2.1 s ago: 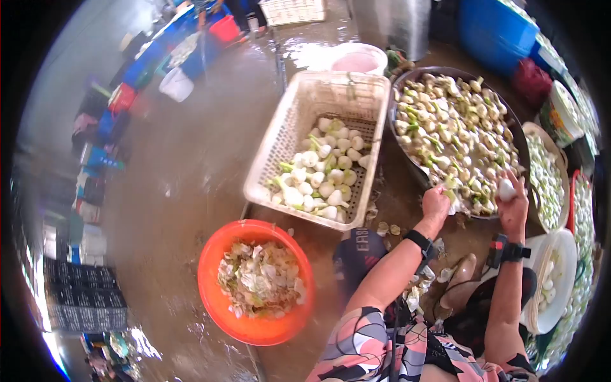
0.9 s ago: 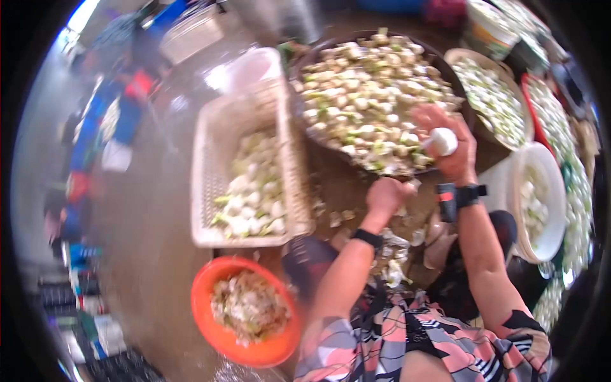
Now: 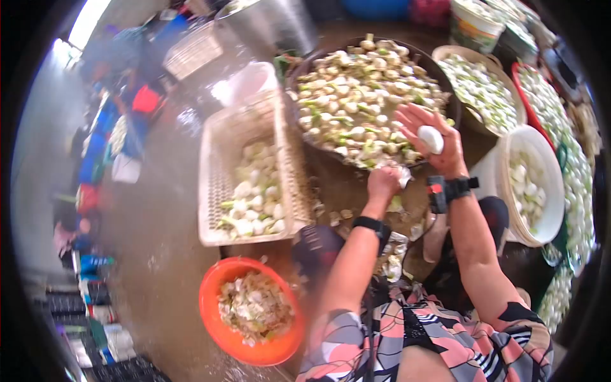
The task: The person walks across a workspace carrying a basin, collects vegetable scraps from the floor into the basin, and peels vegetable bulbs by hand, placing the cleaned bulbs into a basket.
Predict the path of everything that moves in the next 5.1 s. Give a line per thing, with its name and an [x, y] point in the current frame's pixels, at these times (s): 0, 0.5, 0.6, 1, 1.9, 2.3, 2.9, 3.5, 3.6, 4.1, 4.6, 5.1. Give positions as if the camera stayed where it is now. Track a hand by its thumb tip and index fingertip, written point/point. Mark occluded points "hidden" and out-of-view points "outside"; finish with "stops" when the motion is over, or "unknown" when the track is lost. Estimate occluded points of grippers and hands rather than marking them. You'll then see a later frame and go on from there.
garlic bulb with green stem: [431, 139] hidden hidden hidden hidden [399, 148] [425, 148] [414, 162] [404, 160] [416, 145] [393, 156] [392, 158]
garlic bulb with green stem: hidden hidden hidden [365, 145] [387, 154] [380, 144] [404, 135] [397, 167] [388, 166] [393, 139] [368, 147] [372, 147]
left hand: [400, 172]/[398, 179] [369, 154]/[368, 149] [379, 153]/[377, 149] [369, 150]/[361, 147] [376, 156]/[378, 160] [365, 154]/[366, 148] [382, 143]/[383, 148] [383, 167]/[378, 175] [380, 168]/[380, 176] [351, 166]/[351, 176] [365, 155]/[364, 147] [370, 155]/[371, 159]
right hand: [438, 112]/[412, 106] [365, 134]/[364, 127] [371, 143]/[368, 134] [368, 149]/[366, 133] [391, 166]/[391, 137] [387, 132]/[386, 127] [419, 123]/[412, 127] [399, 158]/[395, 152] [396, 156]/[392, 151] [403, 128]/[393, 127] [383, 145]/[375, 137] [381, 143]/[378, 141]

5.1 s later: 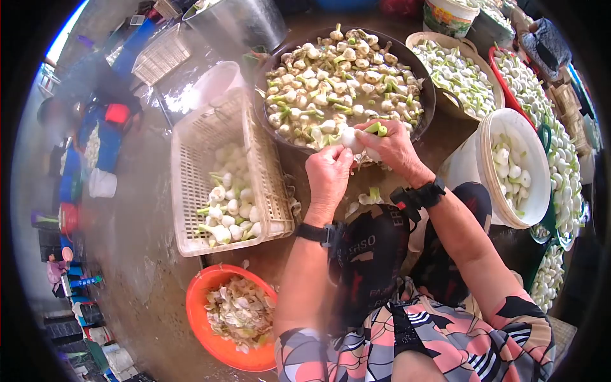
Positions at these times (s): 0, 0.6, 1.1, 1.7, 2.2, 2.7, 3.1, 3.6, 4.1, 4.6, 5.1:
garlic bulb with green stem: [373, 151] [389, 137] [387, 104] hidden hidden hidden hidden hidden hidden hidden hidden
garlic bulb with green stem: [351, 139] [373, 117] [379, 86] hidden hidden hidden hidden hidden hidden hidden hidden
garlic bulb with green stem: hidden hidden hidden [349, 111] [331, 126] [368, 118] [374, 143] [378, 127] [376, 136] [420, 82] hidden
left hand: [349, 149]/[351, 153] [332, 167]/[330, 170] [346, 139]/[342, 133] [331, 139]/[333, 139] [318, 121]/[316, 120] [339, 123]/[339, 112] [336, 156]/[340, 150] [365, 134]/[366, 145] [366, 139]/[365, 145] [354, 188]/[353, 190] [352, 169]/[347, 167]
right hand: [361, 135]/[358, 133] [375, 136]/[368, 124] [398, 80]/[382, 78] [347, 117]/[349, 111] [329, 137]/[329, 105] [368, 99]/[353, 107] [379, 121]/[367, 121] [384, 103]/[368, 104] [377, 113]/[365, 118] [431, 81]/[405, 75] [327, 117]/[340, 117]

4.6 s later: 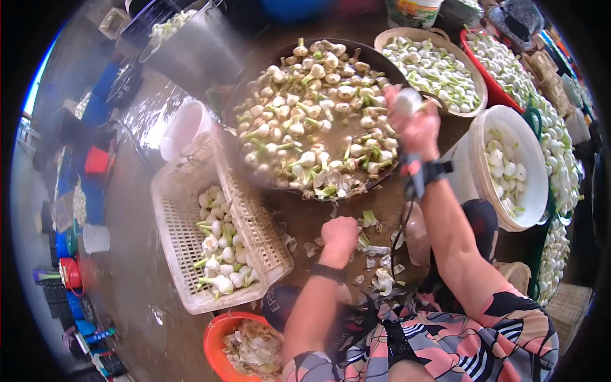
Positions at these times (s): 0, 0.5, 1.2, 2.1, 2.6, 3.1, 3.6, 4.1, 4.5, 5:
garlic bulb with green stem: hidden [308, 160] [335, 197] [347, 188] [370, 169] [363, 198] [369, 162] [355, 145] [334, 197] [347, 200]
garlic bulb with green stem: hidden hidden hidden hidden hidden hidden hidden hidden [323, 179] [336, 200]
left hand: [350, 230]/[349, 232] [346, 217]/[341, 214] [324, 191]/[323, 185] [330, 192]/[326, 186] [335, 205]/[332, 197] [353, 203]/[357, 206] [360, 213]/[352, 211] [357, 203]/[357, 199] [318, 192]/[318, 184] [326, 201]/[325, 191]
right hand: [419, 99]/[390, 95] [309, 152]/[322, 148] [341, 209]/[314, 176] [347, 172]/[333, 173] [373, 150]/[357, 158] [354, 180]/[346, 189] [374, 135]/[350, 142] [339, 143]/[340, 139] [323, 185]/[322, 169] [341, 210]/[338, 195]

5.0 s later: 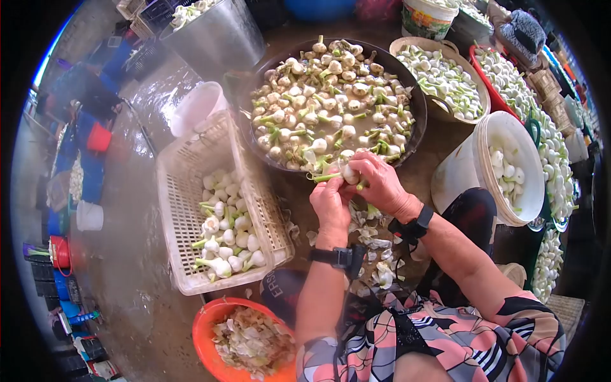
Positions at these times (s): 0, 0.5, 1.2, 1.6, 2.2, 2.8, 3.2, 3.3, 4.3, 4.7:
garlic bulb with green stem: [360, 175] [373, 178] [378, 175] [382, 173] [385, 174] [373, 184] [378, 181] [375, 189] hidden hidden
garlic bulb with green stem: [350, 174] [353, 167] [361, 162] [367, 155] [354, 166] [351, 174] [355, 194] [346, 203] hidden hidden
left hand: [339, 175]/[338, 167] [343, 176]/[339, 163] [349, 170]/[351, 167] [337, 170]/[341, 172] [352, 169]/[350, 162] [337, 166]/[355, 169] [353, 185]/[358, 189] [350, 195]/[352, 200] [347, 201]/[342, 201] [349, 214]/[345, 213]
right hand: [355, 183]/[354, 166] [357, 170]/[357, 164] [364, 153]/[362, 165] [378, 146]/[365, 153] [371, 160]/[369, 156] [367, 175]/[362, 166] [369, 186]/[365, 182] [374, 199]/[367, 192] [447, 99]/[442, 85] [358, 156]/[351, 150]

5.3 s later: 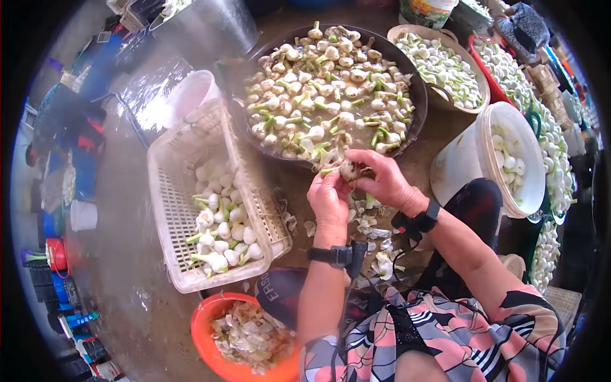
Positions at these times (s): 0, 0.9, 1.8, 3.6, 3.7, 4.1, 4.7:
garlic bulb with green stem: [348, 170] [352, 166] [373, 177] [354, 176] [376, 164] [366, 167] hidden
garlic bulb with green stem: hidden hidden hidden [358, 152] [381, 144] hidden hidden
left hand: [335, 169]/[333, 162] [347, 176]/[344, 167] [364, 177]/[367, 182] [354, 159]/[355, 156] [378, 149]/[378, 150] [380, 159]/[364, 151] [368, 148]/[371, 148]
right hand: [356, 182]/[349, 158] [361, 162]/[360, 147] [368, 160]/[359, 168] [364, 161]/[361, 140] [383, 156]/[377, 140] [378, 162]/[380, 151] [391, 142]/[387, 134]

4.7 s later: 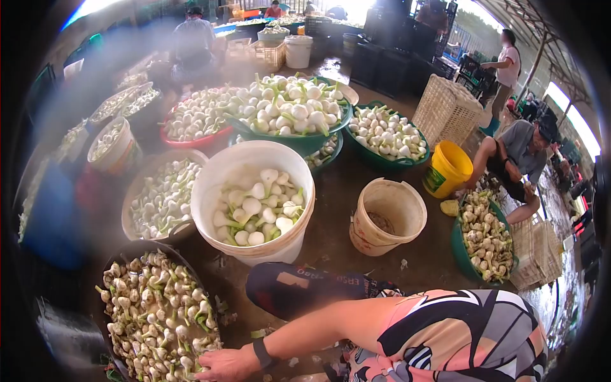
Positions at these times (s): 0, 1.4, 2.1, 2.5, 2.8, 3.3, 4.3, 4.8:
left hand: [216, 381]/[216, 374] outside outside outside outside outside outside outside
right hand: outside/[204, 377] outside outside outside outside [209, 284]/[194, 262] outside outside

